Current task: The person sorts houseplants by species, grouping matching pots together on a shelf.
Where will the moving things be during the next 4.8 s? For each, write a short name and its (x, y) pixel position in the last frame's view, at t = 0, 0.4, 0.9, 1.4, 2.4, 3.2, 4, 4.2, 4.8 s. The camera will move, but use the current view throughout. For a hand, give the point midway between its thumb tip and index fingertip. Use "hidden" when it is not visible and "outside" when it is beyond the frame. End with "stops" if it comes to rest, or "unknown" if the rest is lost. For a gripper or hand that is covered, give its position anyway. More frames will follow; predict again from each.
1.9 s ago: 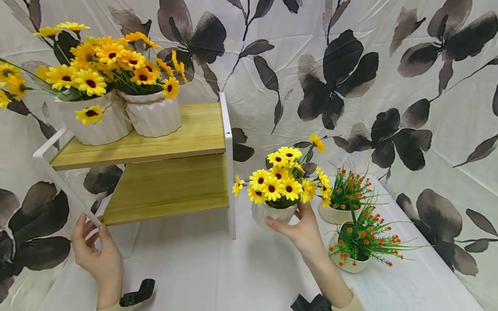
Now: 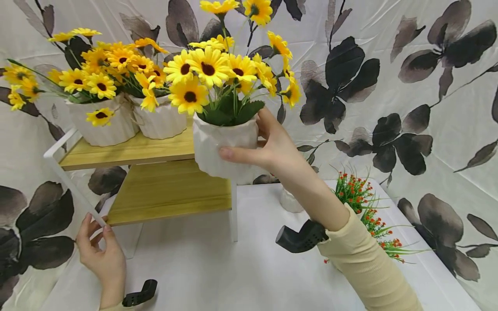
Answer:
yellow sunflowers in white ribbed pot: (224, 117) (212, 96) (206, 88) (201, 85) (200, 94) stops
right hand: (225, 131) (211, 113) (205, 98) (201, 95) (202, 101) (207, 106) (243, 136) (252, 152) (282, 189)

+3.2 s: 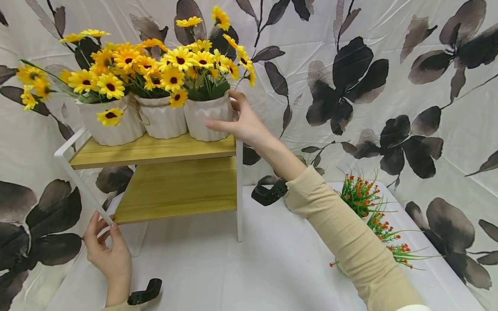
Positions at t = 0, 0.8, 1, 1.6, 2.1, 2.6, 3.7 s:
right hand: (213, 106) (249, 137) (258, 153) (287, 191) (313, 219) (332, 258) (363, 283)

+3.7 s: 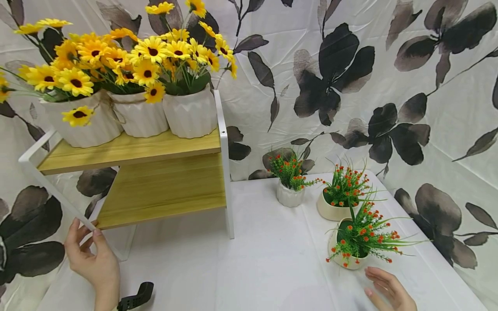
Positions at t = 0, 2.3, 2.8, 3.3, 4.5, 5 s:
red-flowered plant with trailing sprig in cream pot: (354, 243) (352, 244) (338, 245) (317, 245) (258, 244) (232, 241)
right hand: (356, 272) (341, 247) (328, 243) (312, 246) (263, 245) (236, 244)

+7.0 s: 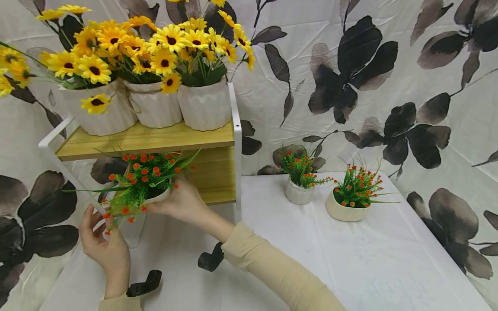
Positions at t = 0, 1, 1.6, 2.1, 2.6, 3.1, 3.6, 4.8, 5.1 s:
red-flowered plant with trailing sprig in cream pot: (149, 181) (141, 174) (138, 174) (138, 174) (141, 174) stops
right hand: (143, 186) (146, 165) (140, 165) (141, 165) (141, 169) (149, 175) (160, 186) (222, 211) (250, 207)

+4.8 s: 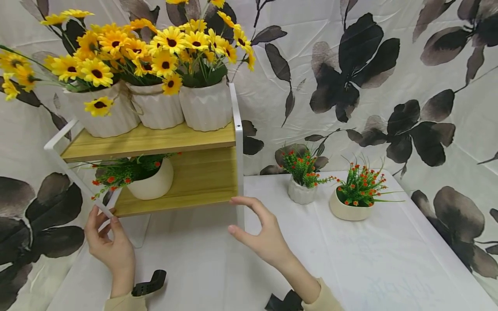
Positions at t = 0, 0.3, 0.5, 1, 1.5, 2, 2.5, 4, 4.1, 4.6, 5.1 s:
right hand: (224, 211) (253, 207) (265, 202) (297, 192) (341, 187) (386, 191) (407, 202) (358, 199) (357, 198) (353, 195) (352, 200)

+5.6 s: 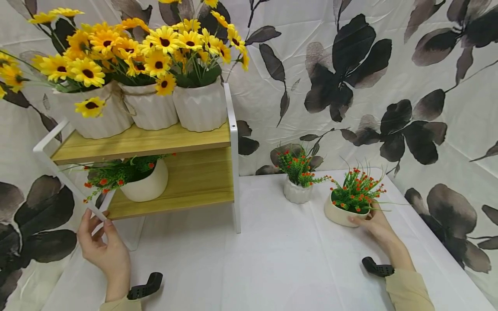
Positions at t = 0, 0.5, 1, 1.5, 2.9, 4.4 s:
red-flowered plant in cream oval pot: (349, 202) (345, 210) (332, 218) (308, 227) (218, 220) (186, 184)
right hand: (348, 204) (346, 212) (333, 219) (307, 228) (221, 225) (187, 189)

